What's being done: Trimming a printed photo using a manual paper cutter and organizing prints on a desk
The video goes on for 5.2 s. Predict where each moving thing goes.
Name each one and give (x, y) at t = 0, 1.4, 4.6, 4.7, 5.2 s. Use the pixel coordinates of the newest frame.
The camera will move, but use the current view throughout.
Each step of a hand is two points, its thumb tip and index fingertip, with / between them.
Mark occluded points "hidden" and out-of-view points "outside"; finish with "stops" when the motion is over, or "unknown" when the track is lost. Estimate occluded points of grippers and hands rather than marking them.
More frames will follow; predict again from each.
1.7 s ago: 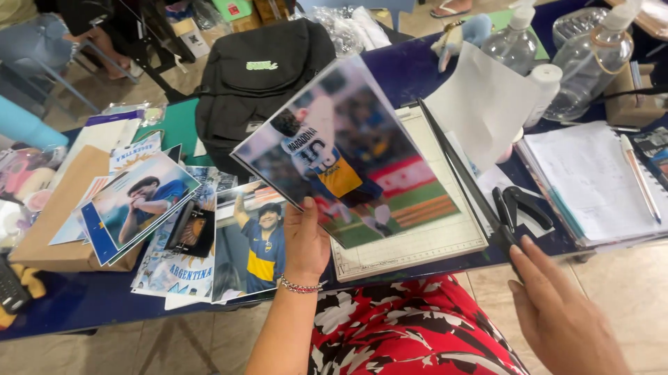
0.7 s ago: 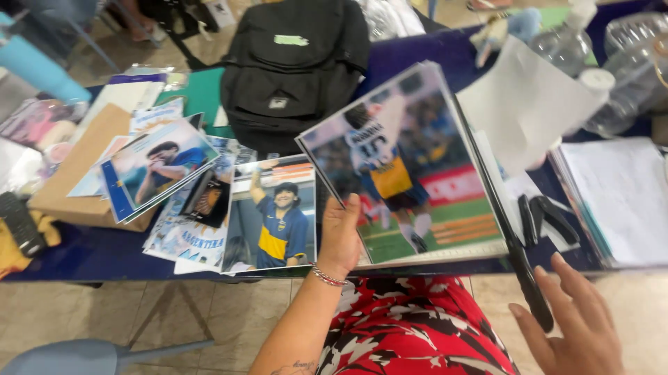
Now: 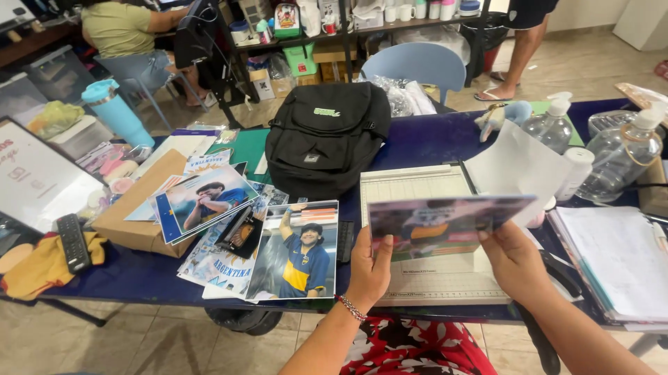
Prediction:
left hand: (389, 237)/(392, 229) (392, 239)/(394, 231) (201, 230)/(200, 219) stops

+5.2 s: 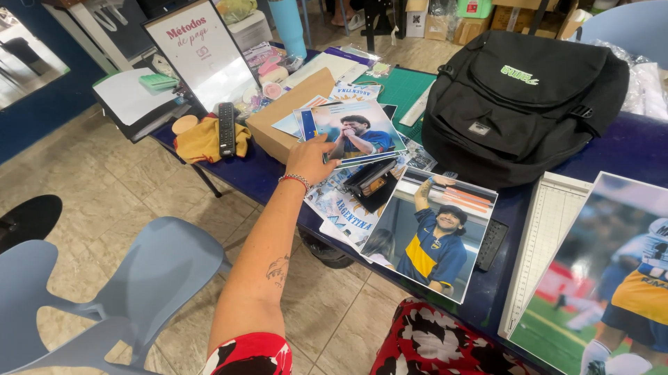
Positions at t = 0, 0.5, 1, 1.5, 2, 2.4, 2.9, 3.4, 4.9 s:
Maradona number 10 photo prints: hidden (613, 291) (465, 248) (441, 239) (664, 220) outside outside outside outside
photo print of waving footballer: (431, 233) (431, 233) (431, 233) (398, 195) hidden hidden hidden hidden hidden
left hand: (336, 161)/(335, 146) (353, 155)/(350, 144) (385, 233)/(382, 213) (406, 223)/(386, 205) (538, 229)/(543, 200) (612, 267)/(600, 271) (604, 266)/(573, 276) (615, 271)/(589, 279) (621, 281)/(617, 252)

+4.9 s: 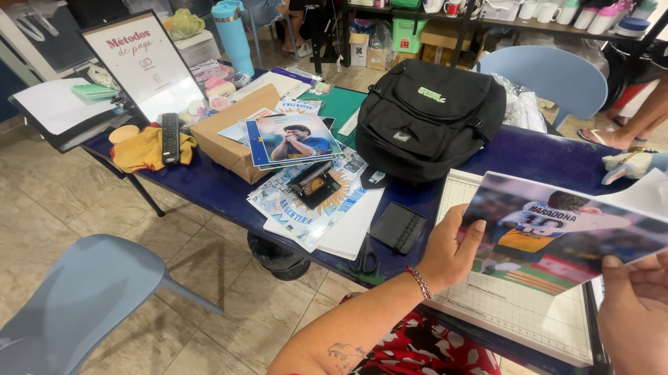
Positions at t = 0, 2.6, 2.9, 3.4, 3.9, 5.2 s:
Maradona number 10 photo prints: (548, 234) (517, 258) (537, 289) (551, 277) (645, 199) hidden
print of footballer with hands at mouth: (295, 138) (339, 91) (480, 230) (469, 249) (529, 234) (572, 264)
left hand: (480, 224)/(483, 209) (327, 149)/(327, 146) (439, 284)/(437, 273) (433, 247)/(424, 211) (478, 241)/(472, 218) (481, 259)/(481, 235)
right hand: (614, 258)/(645, 255) (544, 279)/(541, 268) (543, 284)/(551, 279) (536, 284)/(537, 278) (581, 265)/(583, 250) (574, 289)/(592, 269)

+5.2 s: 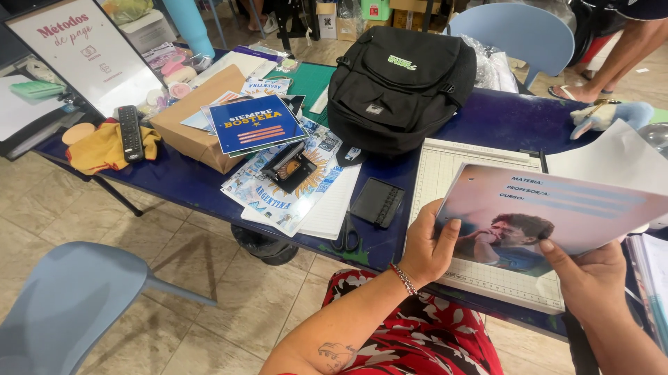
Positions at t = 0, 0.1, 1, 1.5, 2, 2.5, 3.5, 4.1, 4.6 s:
Maradona number 10 photo prints: hidden hidden hidden (357, 197) (396, 219) (352, 214) (336, 224) (335, 227) (339, 229)
print of footballer with hands at mouth: (543, 219) (542, 216) (503, 218) (421, 235) (372, 153) (338, 95) (326, 100) stops
left hand: (455, 224)/(454, 201) (456, 223)/(455, 200) (442, 231)/(445, 221) (371, 242)/(374, 232) (370, 255)/(374, 239) (335, 253)/(339, 221) (329, 251)/(335, 224) stops

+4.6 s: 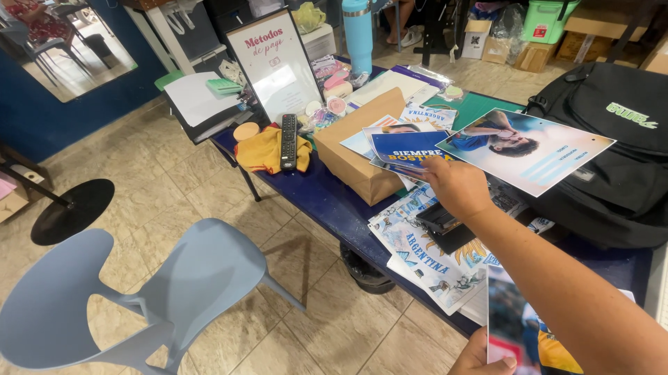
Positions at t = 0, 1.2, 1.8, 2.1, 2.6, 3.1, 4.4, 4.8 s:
Maradona number 10 photo prints: (524, 331) (529, 342) (600, 372) outside hidden hidden hidden hidden
blue Siempre Bostera print: (414, 151) (423, 152) (435, 167) stops
left hand: (511, 363)/(514, 322) (516, 365)/(524, 344) (514, 358)/(521, 357) (575, 363)/outside outside outside outside outside
right hand: (426, 174)/(428, 163) (407, 173)/(407, 170) outside outside outside outside outside outside

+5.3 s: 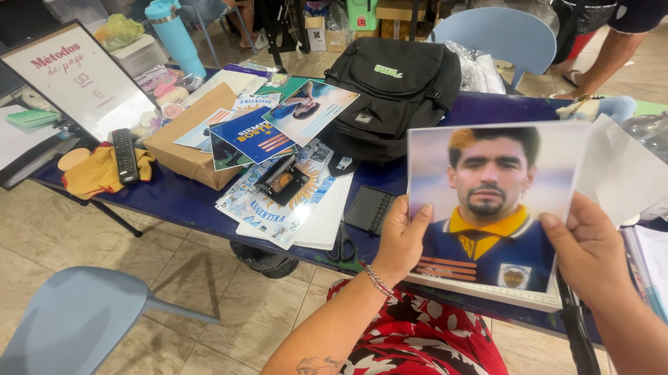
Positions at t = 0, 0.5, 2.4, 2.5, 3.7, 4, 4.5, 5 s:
Maradona number 10 photo prints: hidden hidden hidden hidden (507, 223) (515, 232) (475, 228) (479, 236)
close-up portrait print of footballer: (491, 206) (477, 215) hidden hidden (460, 283) (471, 294) (345, 287) (389, 275)
print of footballer cupping his ears: hidden hidden (394, 278) (385, 270) (356, 218) stops
left hand: (428, 208)/(428, 210) (417, 212)/(422, 208) (370, 245)/(385, 225) (358, 239)/(373, 218) (432, 297)/(433, 280) (434, 286)/(433, 287) (298, 305)/(294, 284) (329, 288)/(313, 257)
right hand: (548, 219)/(554, 192) (563, 250)/(538, 237) unknown

